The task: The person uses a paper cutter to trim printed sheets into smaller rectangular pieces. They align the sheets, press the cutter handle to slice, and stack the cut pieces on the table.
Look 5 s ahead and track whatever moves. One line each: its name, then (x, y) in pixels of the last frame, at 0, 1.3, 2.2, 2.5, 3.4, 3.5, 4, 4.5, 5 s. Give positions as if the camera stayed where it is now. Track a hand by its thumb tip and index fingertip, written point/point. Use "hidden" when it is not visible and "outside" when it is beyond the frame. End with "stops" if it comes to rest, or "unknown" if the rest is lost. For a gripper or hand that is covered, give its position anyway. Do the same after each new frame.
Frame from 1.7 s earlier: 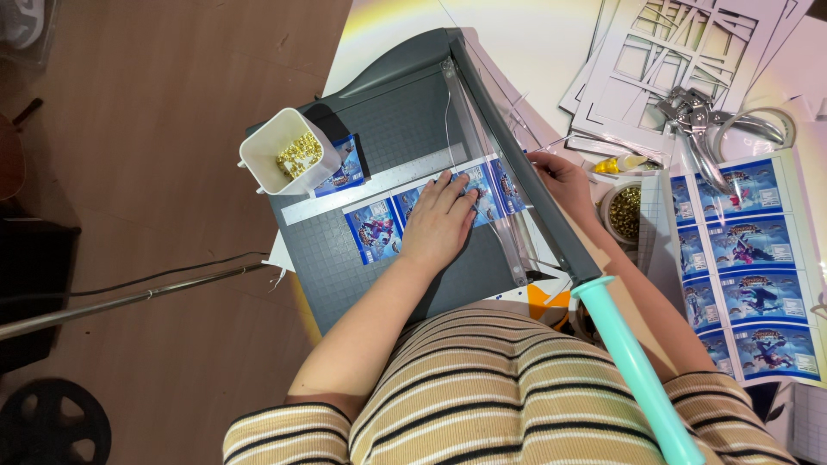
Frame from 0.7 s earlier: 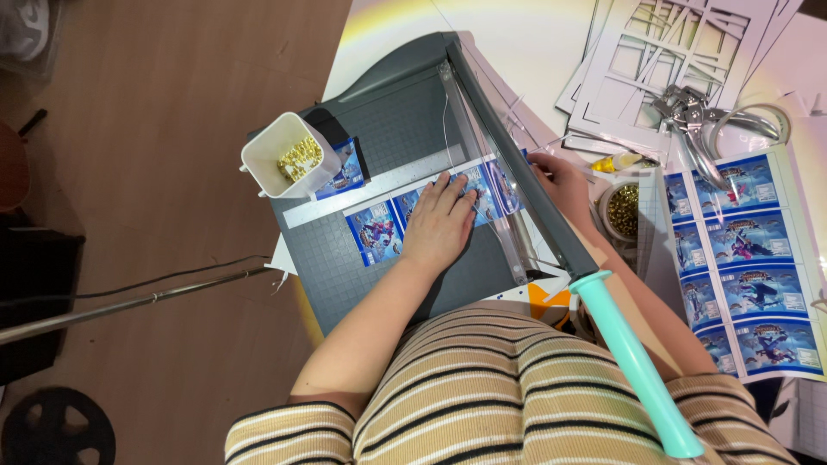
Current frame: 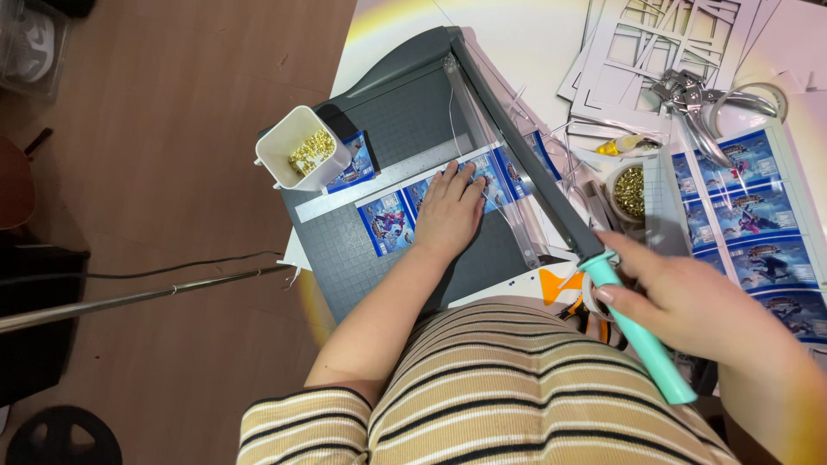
paper cutter blade arm with mint handle: (588, 247) (581, 249) (595, 228) stops
blue printed card strip: (448, 199) (432, 203) stops
right hand: (606, 293)/(598, 233) (627, 276)/(590, 256) (497, 161)/(496, 148) (502, 158)/(497, 148) (502, 157)/(498, 146) (503, 160)/(499, 148) (508, 185)/(507, 188) (512, 185)/(512, 189) (642, 283)/(627, 235)

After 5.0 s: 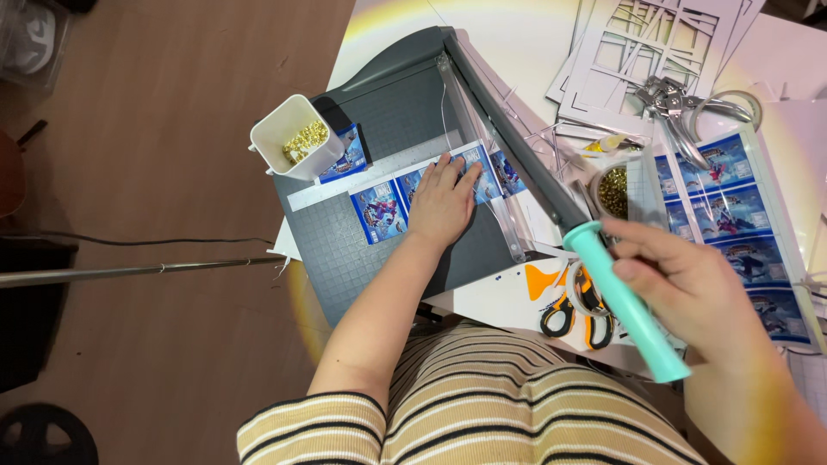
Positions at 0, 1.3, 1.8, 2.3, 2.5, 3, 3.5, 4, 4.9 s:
blue printed card strip: (426, 194) (427, 198) (446, 192) (461, 181) stops
right hand: (620, 269)/(607, 224) (627, 201)/(609, 181) (503, 165)/(503, 155) (519, 150)/(511, 139) stops

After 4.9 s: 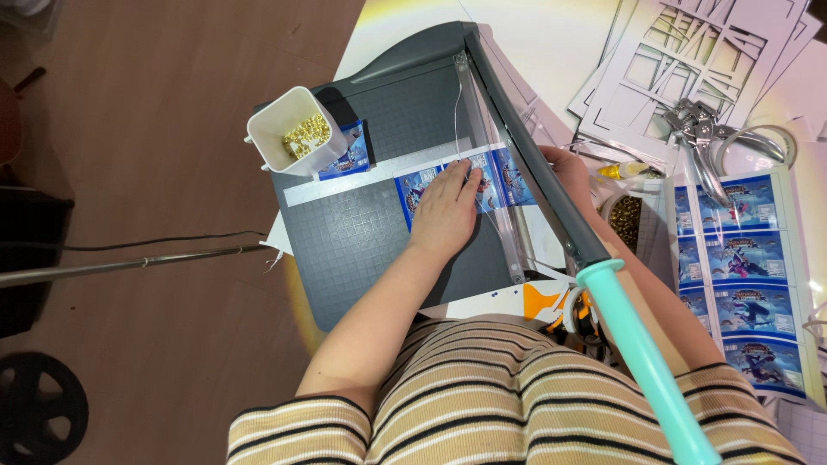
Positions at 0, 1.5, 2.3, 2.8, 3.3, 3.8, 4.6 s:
paper cutter blade arm with mint handle: (591, 254) (561, 285) (589, 258) stops
blue printed card strip: (468, 186) (451, 191) stops
right hand: (526, 164)/(520, 150) (588, 321)/(573, 283) (497, 169)/(493, 156) (497, 165)/(491, 154) (497, 165)/(489, 154) (499, 187)/(494, 180) (658, 256)/(617, 238)

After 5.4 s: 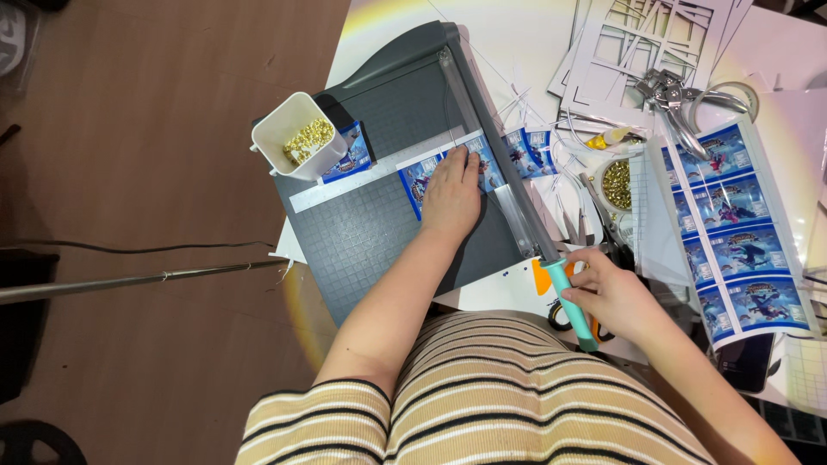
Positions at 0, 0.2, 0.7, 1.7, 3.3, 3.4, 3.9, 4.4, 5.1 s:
paper cutter blade arm with mint handle: (548, 251) (577, 236) (601, 208) (601, 208) (601, 208) (601, 208) (601, 208) (601, 208) (557, 250)
blue printed card strip: (451, 177) (451, 175) (466, 172) (485, 161) (483, 161) (483, 160) (485, 160) (488, 157) (469, 162)
right hand: (563, 295)/(565, 267) (619, 286)/(603, 244) (519, 156)/(511, 149) (522, 148)/(513, 128) (524, 148)/(511, 130) (524, 148)/(511, 130) (521, 148)/(510, 133) (558, 138)/(555, 133) (571, 290)/(567, 253)

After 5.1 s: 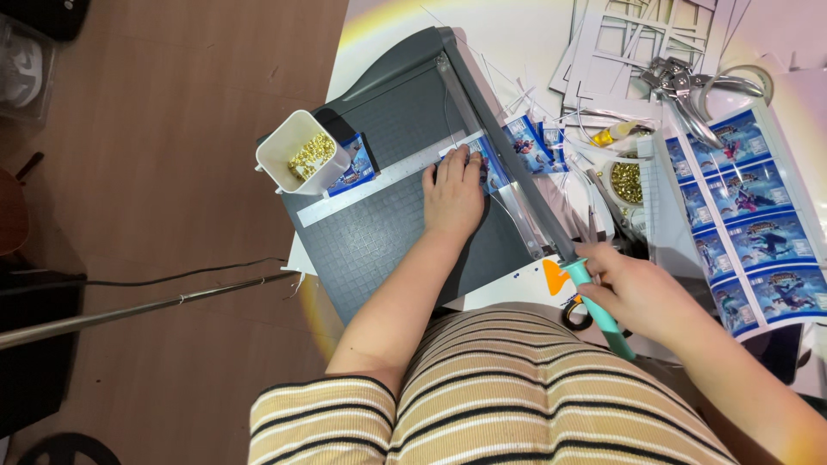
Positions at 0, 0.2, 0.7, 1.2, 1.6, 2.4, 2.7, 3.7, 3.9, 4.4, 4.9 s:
paper cutter blade arm with mint handle: (566, 251) (557, 252) (607, 197) (607, 197) (607, 197) (607, 197) (607, 197) (607, 197) (603, 197) (557, 254) (599, 201)
left hand: (471, 183)/(475, 156) (471, 182)/(476, 156) (467, 184)/(475, 156) (471, 177)/(476, 154) (471, 179)/(477, 152) (473, 180)/(477, 154) (474, 181)/(476, 155) (491, 182)/(476, 156) (488, 182)/(475, 158) (489, 182)/(475, 157) (469, 177)/(469, 152)
right hand: (582, 290)/(577, 252) (570, 289)/(569, 255) (607, 167)/(593, 155) (491, 146)/(486, 139) (494, 139)/(489, 136) (494, 139)/(489, 135) (502, 153)/(495, 147) (550, 160)/(546, 146) (658, 220)/(633, 182) (578, 293)/(576, 262) (565, 199)/(566, 172)

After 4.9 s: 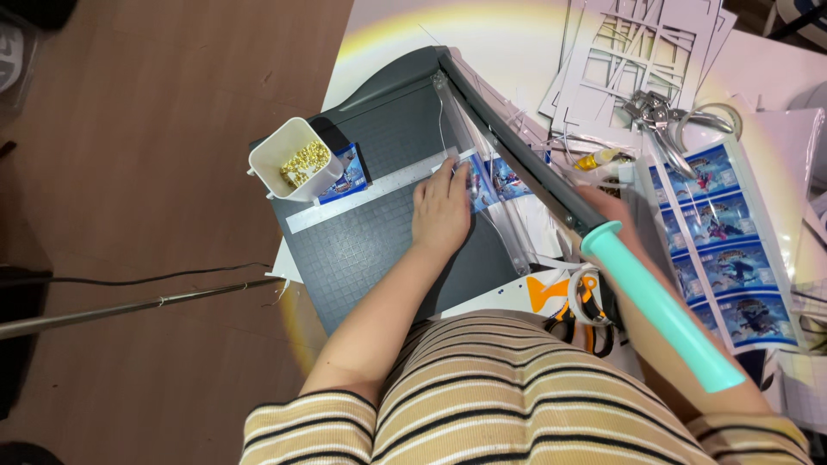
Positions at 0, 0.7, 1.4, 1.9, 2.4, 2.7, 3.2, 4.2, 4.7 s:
blue printed card strip: (467, 185) (458, 221) (466, 260) (520, 236) (485, 277) (471, 277) (466, 276) (462, 255) (453, 255)
blue printed card: hidden hidden (527, 237) (571, 247) (498, 259) (481, 252) (473, 252) (464, 251) (453, 250)
blue printed card: hidden hidden (523, 241) (568, 248) (498, 265) (484, 256) (477, 254) (465, 250) (453, 251)
blue printed card: (512, 177) (515, 211) (519, 248) (566, 251) (499, 275) (488, 263) (494, 273) (466, 252) (453, 255)
left hand: (463, 191)/(464, 166) (443, 219)/(448, 183) (459, 240)/(458, 246) (500, 238)/(517, 227) (473, 261)/(469, 262) (458, 252)/(452, 258) (454, 251)/(449, 261) (440, 291)/(410, 234) (446, 275)/(432, 238)
right hand: (555, 218)/(557, 192) (565, 236)/(556, 217) (553, 263)/(539, 259) (598, 262)/(591, 250) (541, 270)/(528, 254) (513, 263)/(516, 240) (502, 252)/(503, 234) (476, 238)/(486, 207) (458, 258)/(462, 220)

